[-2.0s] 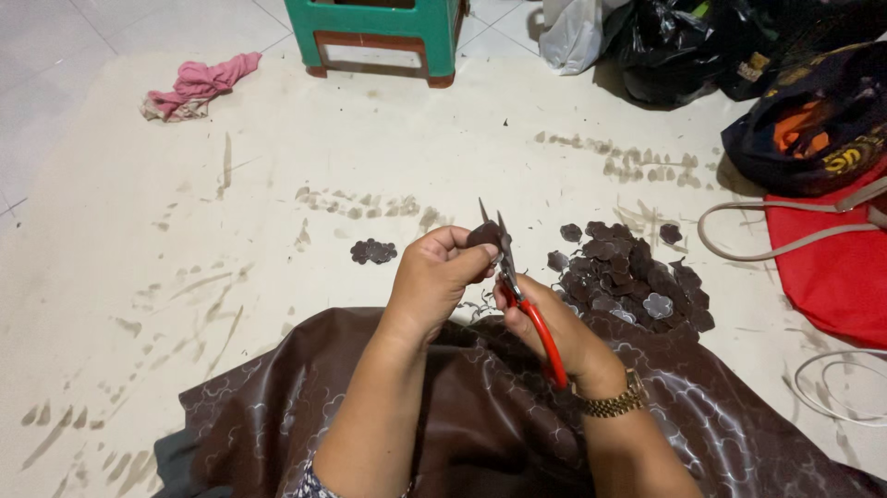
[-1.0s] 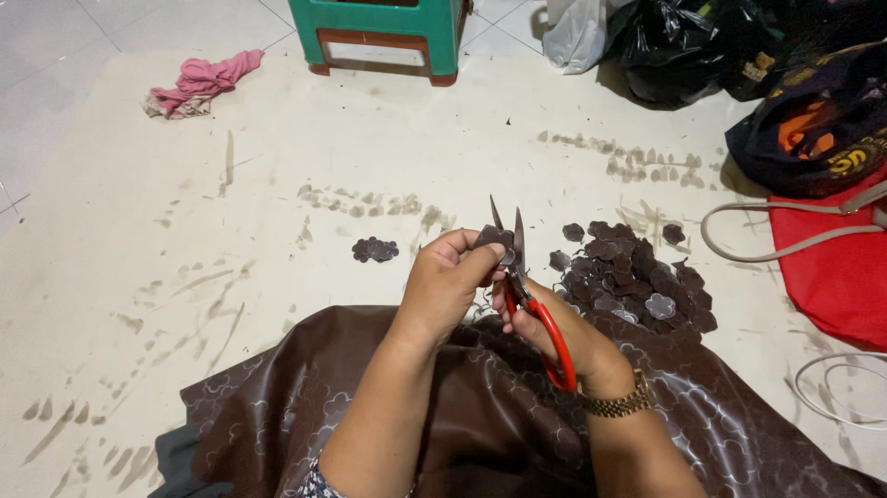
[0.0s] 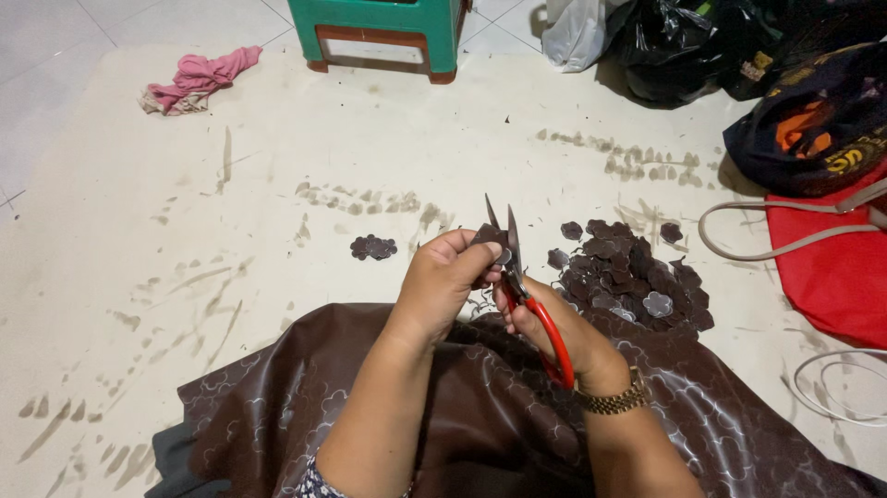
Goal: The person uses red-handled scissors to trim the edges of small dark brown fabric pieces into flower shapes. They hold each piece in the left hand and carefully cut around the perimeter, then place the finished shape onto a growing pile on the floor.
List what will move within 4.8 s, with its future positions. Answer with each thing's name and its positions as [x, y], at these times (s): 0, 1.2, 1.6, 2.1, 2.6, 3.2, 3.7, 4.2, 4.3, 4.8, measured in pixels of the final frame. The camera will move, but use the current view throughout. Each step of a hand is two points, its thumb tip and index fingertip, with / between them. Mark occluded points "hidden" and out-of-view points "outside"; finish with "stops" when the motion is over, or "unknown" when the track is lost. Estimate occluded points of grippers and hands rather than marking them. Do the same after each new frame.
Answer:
dark brown flower-shaped fabric piece: [492, 245] [502, 250] [503, 248] [497, 247] [489, 247] [483, 254] [478, 261] [474, 264] stops
left hand: [494, 246]/[499, 250] [499, 242]/[499, 238] [499, 240]/[498, 240] [498, 240]/[495, 237] [486, 236]/[489, 236] [482, 240]/[485, 245] [478, 249]/[482, 253] stops
right hand: [518, 311]/[490, 297] [514, 299]/[504, 300] [514, 291]/[508, 304] [510, 288]/[509, 306] [507, 285]/[512, 309] [508, 305]/[500, 315] [510, 311]/[500, 322] [506, 307]/[508, 326] [504, 309]/[505, 324] [500, 310]/[503, 319]

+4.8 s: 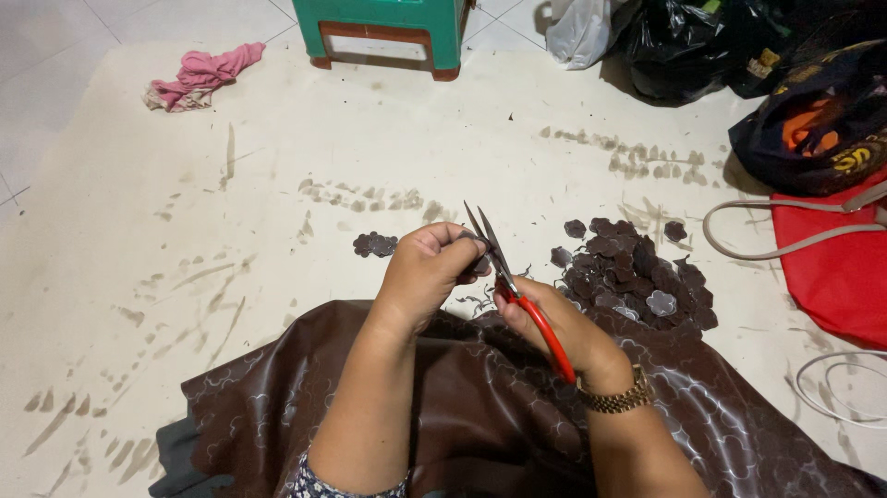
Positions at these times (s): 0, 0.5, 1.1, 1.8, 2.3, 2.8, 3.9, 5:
dark brown flower-shaped fabric piece: [475, 255] [473, 249] [467, 228] [468, 229] [468, 221] [473, 225] [480, 226] [472, 221]
left hand: [478, 244]/[483, 248] [478, 243]/[483, 247] [480, 233]/[478, 228] [482, 238]/[476, 230] [477, 228]/[471, 217] stops
right hand: [503, 308]/[505, 317] [506, 299]/[508, 317] [501, 294]/[509, 310] [501, 289]/[511, 312] [497, 288]/[509, 308] [500, 288]/[502, 303] [498, 297]/[496, 306] [503, 287]/[497, 306]

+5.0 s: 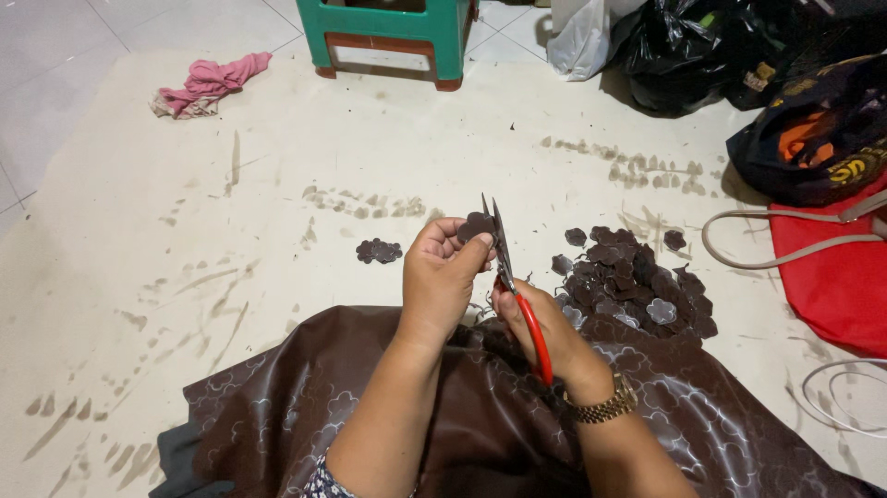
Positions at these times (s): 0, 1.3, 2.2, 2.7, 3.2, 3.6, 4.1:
dark brown flower-shaped fabric piece: [475, 228] [482, 230] [489, 232] [486, 232] [488, 236] [493, 242] [492, 246]
left hand: [485, 234]/[479, 228] [491, 238]/[480, 226] [491, 244]/[465, 215] [487, 241]/[463, 215] [490, 245]/[467, 225] [497, 247]/[487, 248] [495, 249]/[490, 250]
right hand: [505, 293]/[499, 312] [508, 295]/[505, 314] [505, 299]/[503, 313] [505, 298]/[504, 312] [505, 301]/[505, 315] [514, 309]/[503, 315] [521, 312]/[492, 307]

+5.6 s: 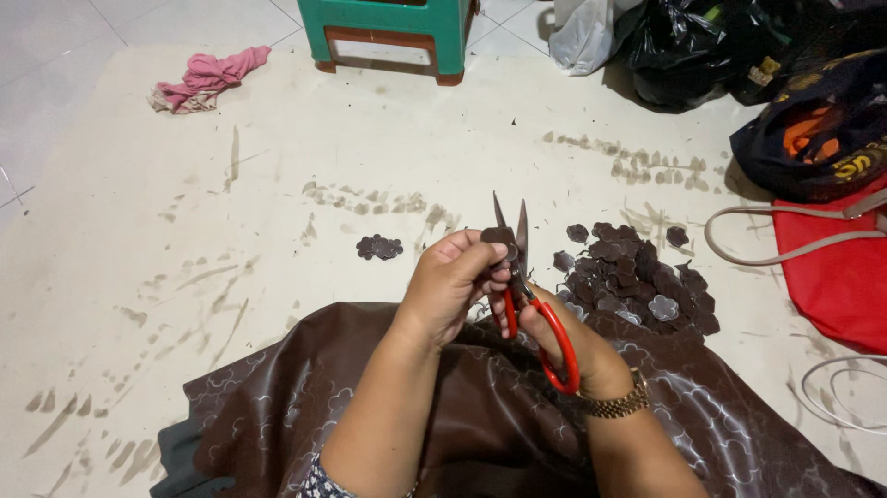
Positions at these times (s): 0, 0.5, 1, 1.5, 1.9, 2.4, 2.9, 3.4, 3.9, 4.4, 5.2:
dark brown flower-shaped fabric piece: [499, 245] [489, 244] [499, 252] [498, 247] [493, 244] [480, 243] [476, 242] [471, 237] stops
left hand: [499, 245]/[499, 249] [491, 247]/[490, 249] [499, 247]/[501, 246] [499, 244]/[499, 242] [494, 239]/[497, 240] [483, 238]/[487, 244] [485, 239]/[488, 244] [483, 241]/[483, 237] [483, 243]/[482, 244] [488, 237]/[486, 237] [477, 245]/[473, 226]
right hand: [531, 310]/[495, 307] [513, 303]/[504, 314] [511, 297]/[503, 307] [507, 289]/[507, 307] [512, 284]/[503, 308] [509, 307]/[497, 314] [503, 297]/[501, 311] [510, 286]/[511, 311] [502, 302]/[500, 315] [505, 293]/[502, 309] [500, 301]/[504, 315]

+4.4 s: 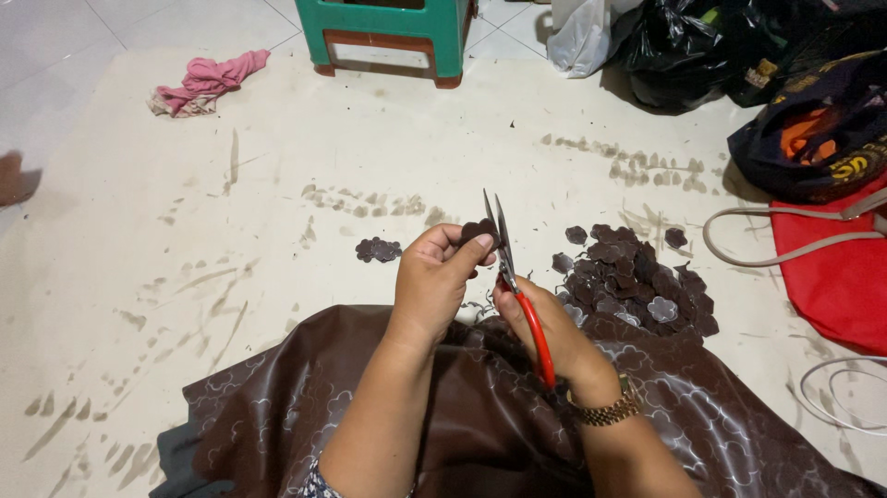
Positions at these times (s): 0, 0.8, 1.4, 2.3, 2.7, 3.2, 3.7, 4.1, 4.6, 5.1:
left hand: [486, 239]/[485, 240] [475, 248]/[472, 228] [480, 248]/[470, 226] [471, 248]/[451, 229] [476, 250]/[454, 232] [473, 249]/[453, 229] [490, 243]/[487, 245] [494, 242]/[493, 244] stops

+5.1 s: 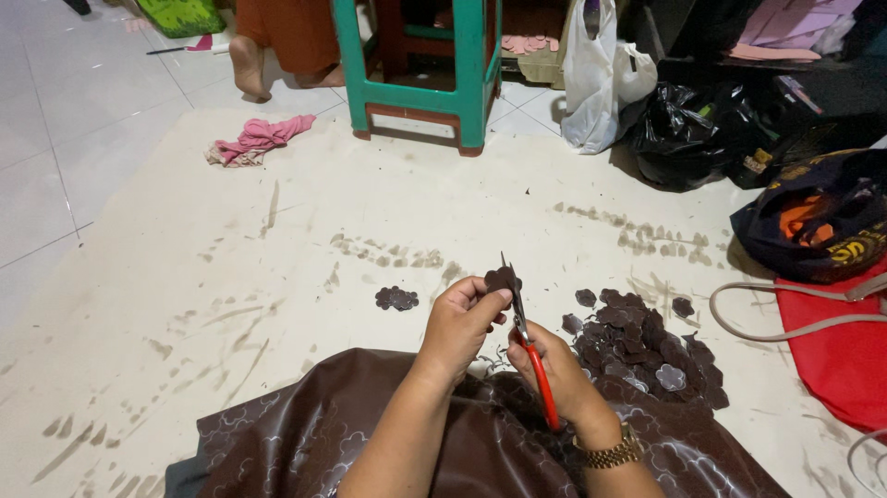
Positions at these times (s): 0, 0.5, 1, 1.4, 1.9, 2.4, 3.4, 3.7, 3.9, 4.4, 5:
right hand: [508, 346]/[513, 353] [505, 348]/[512, 355] [515, 354]/[505, 358] [518, 359]/[501, 362] [516, 358]/[510, 365] [512, 356]/[510, 366] [515, 362]/[495, 350] [518, 365]/[500, 354] [518, 361]/[498, 353] stops

